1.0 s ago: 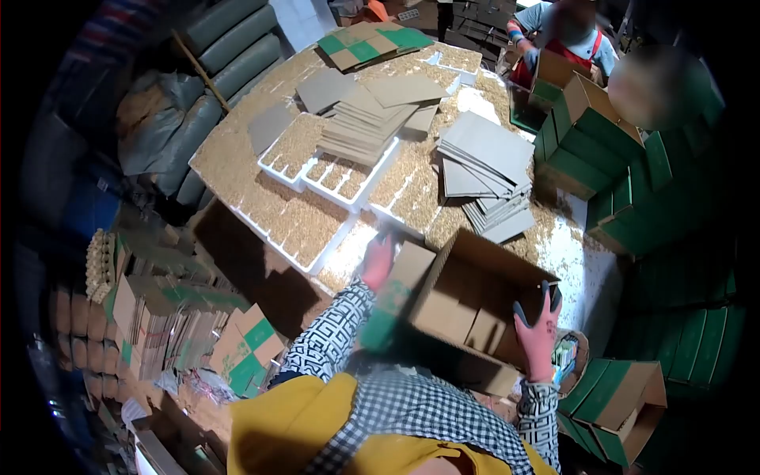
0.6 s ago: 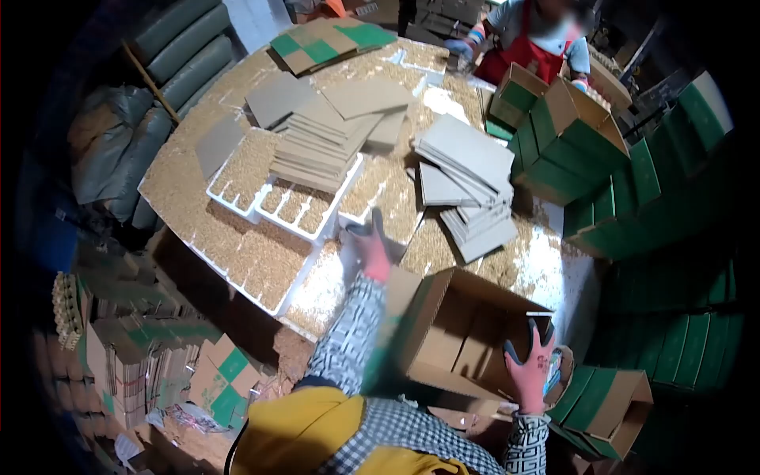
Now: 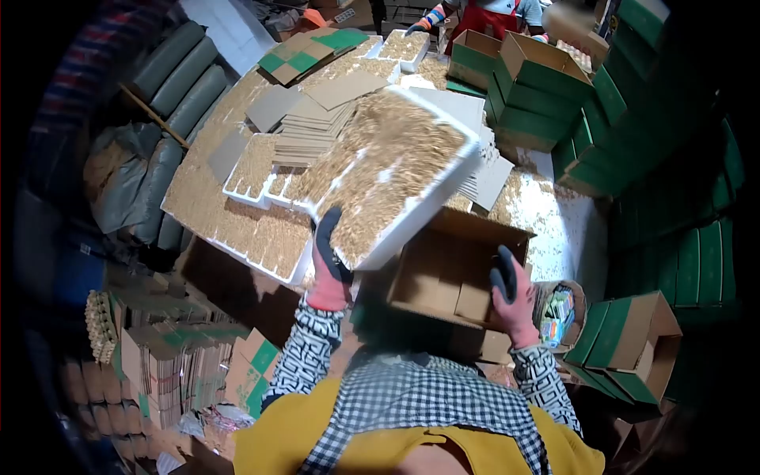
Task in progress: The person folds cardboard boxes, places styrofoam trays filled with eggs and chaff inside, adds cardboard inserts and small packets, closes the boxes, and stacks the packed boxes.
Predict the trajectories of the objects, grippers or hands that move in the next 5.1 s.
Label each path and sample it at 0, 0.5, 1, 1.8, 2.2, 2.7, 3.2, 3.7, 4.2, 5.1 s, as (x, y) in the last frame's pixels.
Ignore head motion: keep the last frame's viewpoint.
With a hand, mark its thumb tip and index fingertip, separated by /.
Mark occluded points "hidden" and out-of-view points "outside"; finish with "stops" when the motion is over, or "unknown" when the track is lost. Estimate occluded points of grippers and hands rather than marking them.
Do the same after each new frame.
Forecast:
open green and brown cardboard box: (457, 273) (474, 308) (451, 273) (443, 273) (443, 273) (443, 273) (443, 273) (446, 272) (458, 267) (691, 385)
white styrofoam tray filled with chaff: (386, 172) (506, 255) (450, 268) (448, 265) (448, 265) (448, 265) (448, 265) hidden hidden hidden
grey cardboard insert sheet: (454, 109) (454, 109) (439, 114) (410, 118) (419, 199) (404, 203) (434, 199) (448, 265) (453, 270) (453, 270)
small printed packet: hidden hidden hidden hidden hidden (560, 321) (494, 284) hidden hidden hidden
left hand: (338, 221)/(343, 203) (403, 212)/(414, 201) (416, 132)/(389, 115) (366, 133)/(356, 121) (349, 226)/(357, 217) (332, 236)/(338, 224) (370, 239)/(367, 214) (416, 296)/(406, 278) (418, 280)/(425, 272) (611, 343)/(631, 318)
right hand: (495, 282)/(506, 249) (557, 301)/(568, 274) (493, 292)/(517, 275) (552, 317)/(562, 315) (584, 332)/(586, 324) (565, 325)/(584, 323) (522, 295)/(529, 270) (463, 305)/(459, 277) (472, 293)/(477, 266) (680, 428)/(683, 416)

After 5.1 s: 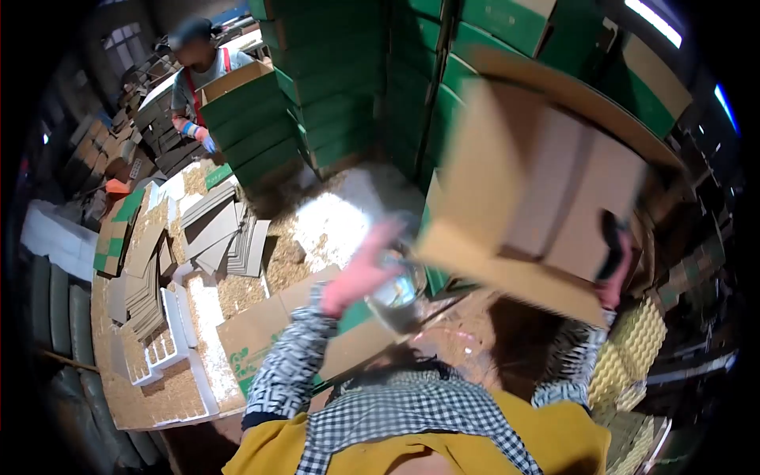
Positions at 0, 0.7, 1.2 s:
open green and brown cardboard box: (552, 190) (485, 201) (485, 201)
left hand: (393, 265)/(395, 228) (355, 297)/(343, 277) (212, 342)/(207, 338)
right hand: (603, 226)/(595, 214) (609, 200)/(616, 189) (320, 275)/(343, 266)

